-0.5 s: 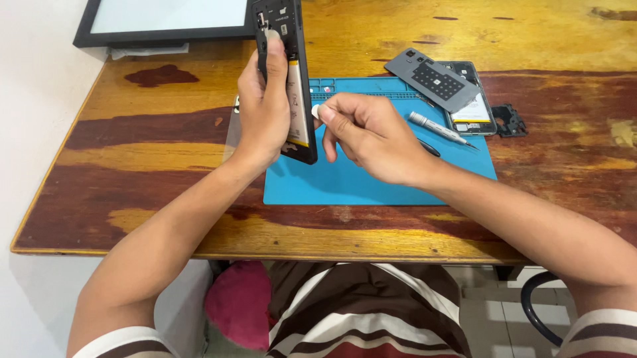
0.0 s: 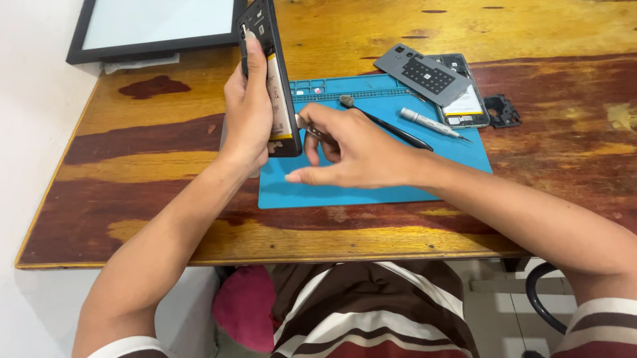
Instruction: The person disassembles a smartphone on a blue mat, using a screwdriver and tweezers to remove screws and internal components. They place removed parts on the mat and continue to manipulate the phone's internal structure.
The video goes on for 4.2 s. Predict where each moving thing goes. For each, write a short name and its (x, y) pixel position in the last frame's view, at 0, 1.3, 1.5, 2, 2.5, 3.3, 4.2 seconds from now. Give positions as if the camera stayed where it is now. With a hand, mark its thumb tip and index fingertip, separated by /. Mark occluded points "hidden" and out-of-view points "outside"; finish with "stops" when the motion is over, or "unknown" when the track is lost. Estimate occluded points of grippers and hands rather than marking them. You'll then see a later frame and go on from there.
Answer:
black smartphone with exposed battery: (273, 80) (255, 67) (250, 65) (268, 97) (273, 100) (281, 100) (267, 101)
thin metal pry tool with rounded tip: (317, 132) (332, 111) (335, 108) (354, 138) (351, 139) (349, 149) (341, 156)
left hand: (250, 45)/(286, 62) (236, 37)/(259, 32) (233, 38)/(255, 27) (244, 54)/(276, 76) (249, 60)/(282, 81) (234, 65)/(293, 84) (228, 72)/(266, 69)
right hand: (293, 174)/(303, 143) (296, 139)/(324, 110) (309, 137)/(324, 88) (315, 165)/(303, 132) (310, 165)/(310, 134) (310, 162)/(305, 134) (303, 167)/(320, 159)

